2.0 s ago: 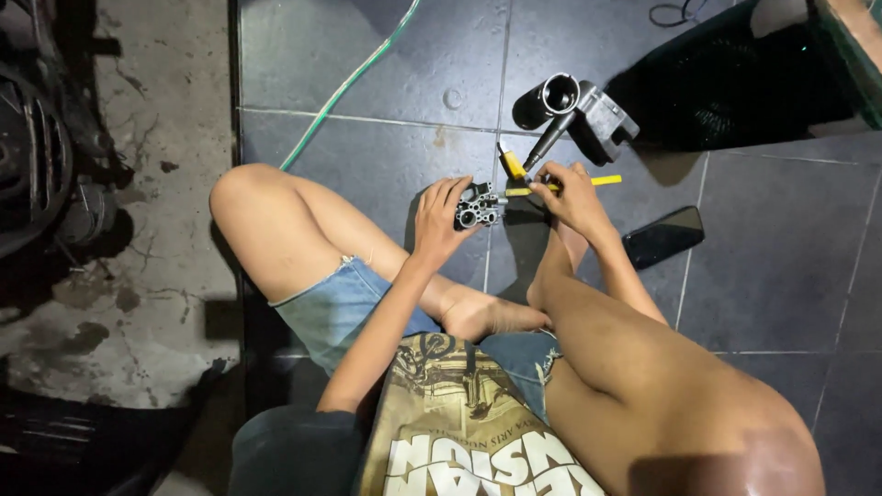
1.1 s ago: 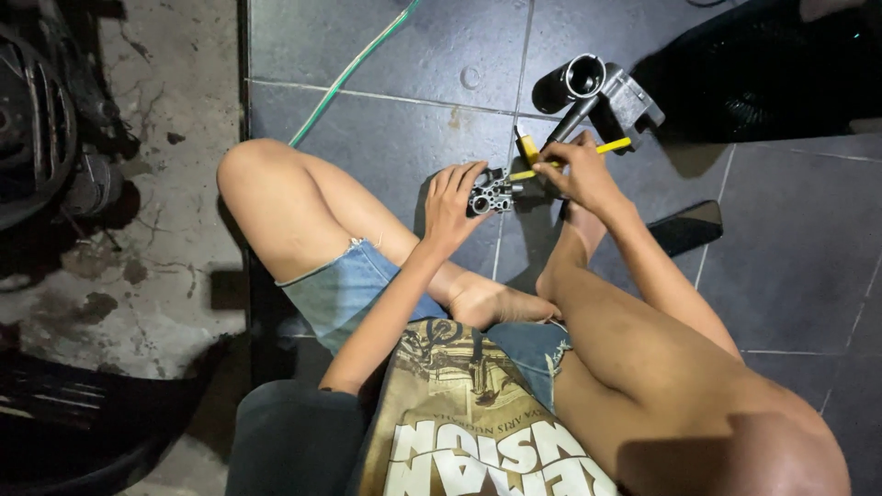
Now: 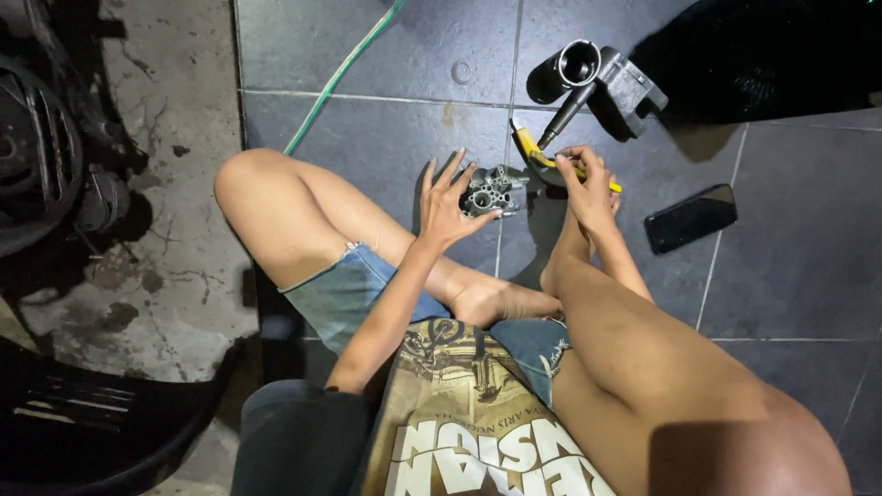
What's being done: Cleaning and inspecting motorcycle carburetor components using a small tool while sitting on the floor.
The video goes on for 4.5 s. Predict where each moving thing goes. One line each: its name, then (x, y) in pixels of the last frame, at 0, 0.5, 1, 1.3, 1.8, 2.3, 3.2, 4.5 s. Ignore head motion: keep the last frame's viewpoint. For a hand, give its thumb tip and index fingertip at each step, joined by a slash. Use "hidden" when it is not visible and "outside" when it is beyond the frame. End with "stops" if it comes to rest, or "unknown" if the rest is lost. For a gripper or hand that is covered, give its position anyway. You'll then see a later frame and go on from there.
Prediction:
silver metal carburetor body: (493, 193) (498, 191) (509, 178) (509, 158) (505, 189) (501, 183) (495, 187) (487, 189)
yellow-handled small brush: (576, 171) (578, 170) (579, 171) (580, 171) (581, 172) (581, 164) (566, 153) (532, 151)
left hand: (500, 210)/(475, 166) (508, 202)/(484, 164) (528, 173)/(490, 138) (522, 137)/(502, 136) (528, 171)/(505, 164) (500, 219)/(458, 170) (509, 215)/(479, 156) (492, 209)/(482, 175)
right hand: (558, 159)/(559, 156) (560, 157)/(561, 153) (563, 157)/(564, 155) (564, 156)/(564, 155) (566, 155)/(565, 155) (559, 161)/(563, 152) (526, 167)/(538, 161) (501, 187)/(509, 180)

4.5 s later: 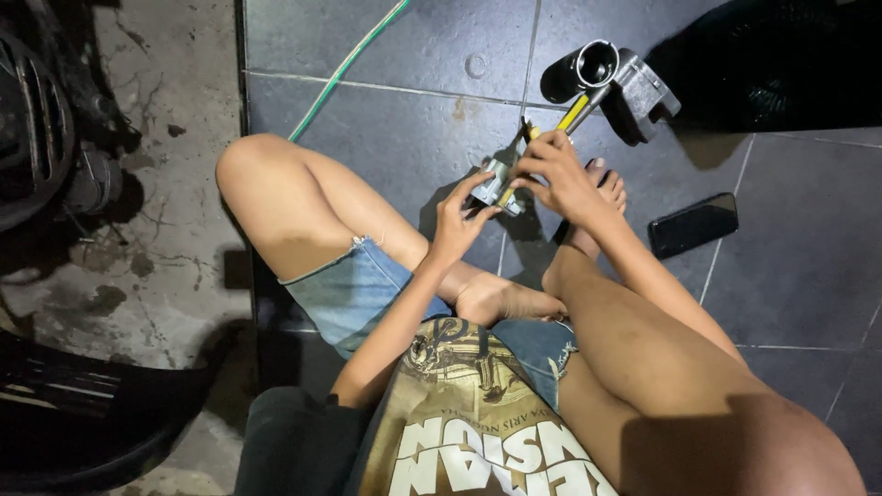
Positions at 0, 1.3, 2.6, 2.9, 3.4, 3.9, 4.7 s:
yellow-handled small brush: (544, 150) (558, 136) (541, 143) (527, 145) (532, 138) (535, 145) (540, 143)
left hand: (501, 208)/(492, 173) (503, 205)/(495, 170) (501, 205)/(466, 156) (504, 206)/(467, 154) (503, 206)/(476, 162) (506, 203)/(485, 165) (505, 203)/(487, 163)
right hand: (511, 186)/(520, 179) (524, 169)/(531, 164) (503, 171)/(510, 170) (490, 182)/(496, 176) (492, 172)/(498, 167) (496, 177)/(502, 174) (505, 168)/(510, 164)

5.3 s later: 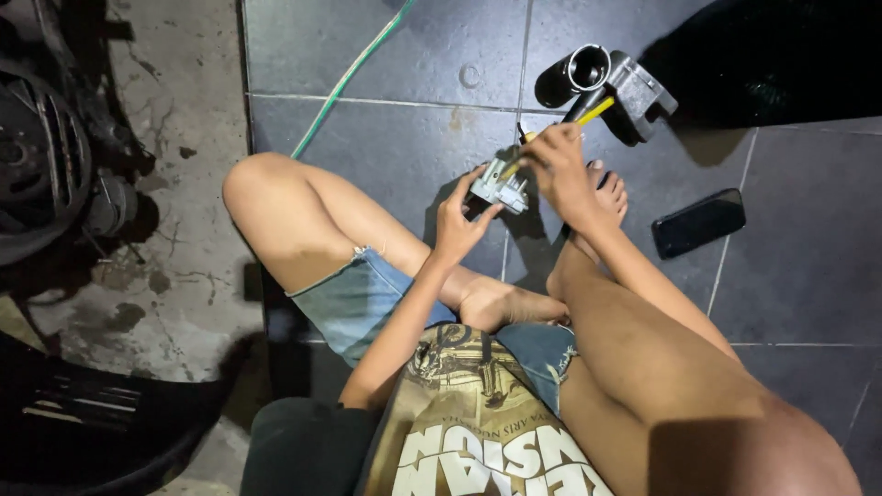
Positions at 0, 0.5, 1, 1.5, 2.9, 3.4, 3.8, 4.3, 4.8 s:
right hand: (519, 159)/(520, 157) (511, 159)/(515, 156) (518, 160)/(516, 151) (525, 153)/(529, 152) (531, 166)/(526, 162) (528, 165)/(530, 167) (525, 167)/(532, 169) (525, 166)/(535, 172) (528, 173)/(529, 178)

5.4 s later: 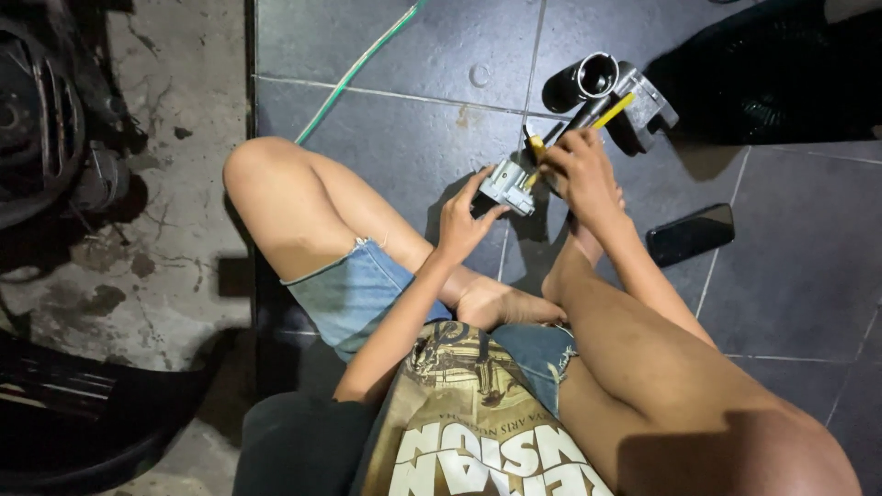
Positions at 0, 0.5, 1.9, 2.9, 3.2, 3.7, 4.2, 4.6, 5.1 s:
yellow-handled small brush: (579, 141) (571, 164) (587, 183) (588, 183) (583, 177) (564, 161) (555, 166) (571, 184) (552, 177)
left hand: (511, 208)/(493, 167) (512, 208)/(495, 166) (512, 208)/(480, 189) (515, 215)/(477, 194) (513, 213)/(491, 163) stops
right hand: (540, 166)/(545, 165) (534, 175)/(541, 172) (555, 190)/(570, 180) (561, 190)/(576, 181) (554, 186)/(566, 177) (536, 179)/(540, 168) (525, 182)/(529, 172) (530, 191)/(542, 183) (525, 187)/(533, 184)

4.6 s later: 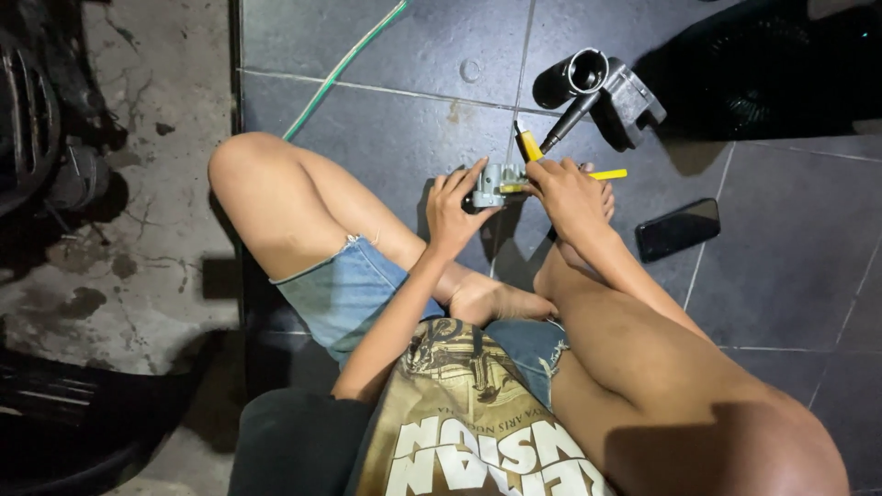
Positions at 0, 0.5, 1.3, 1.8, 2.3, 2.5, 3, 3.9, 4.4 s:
yellow-handled small brush: (562, 180) (544, 174) (549, 168) (561, 166) (585, 175) (581, 170) (580, 177) (561, 167) (559, 171)
right hand: (522, 188)/(533, 179) (518, 184)/(525, 181) (513, 183)/(520, 179) (525, 175)/(526, 171) (544, 180)/(555, 177) (536, 178)/(548, 177) (540, 180)/(553, 179) (528, 169)/(541, 167) (528, 175)/(541, 171)

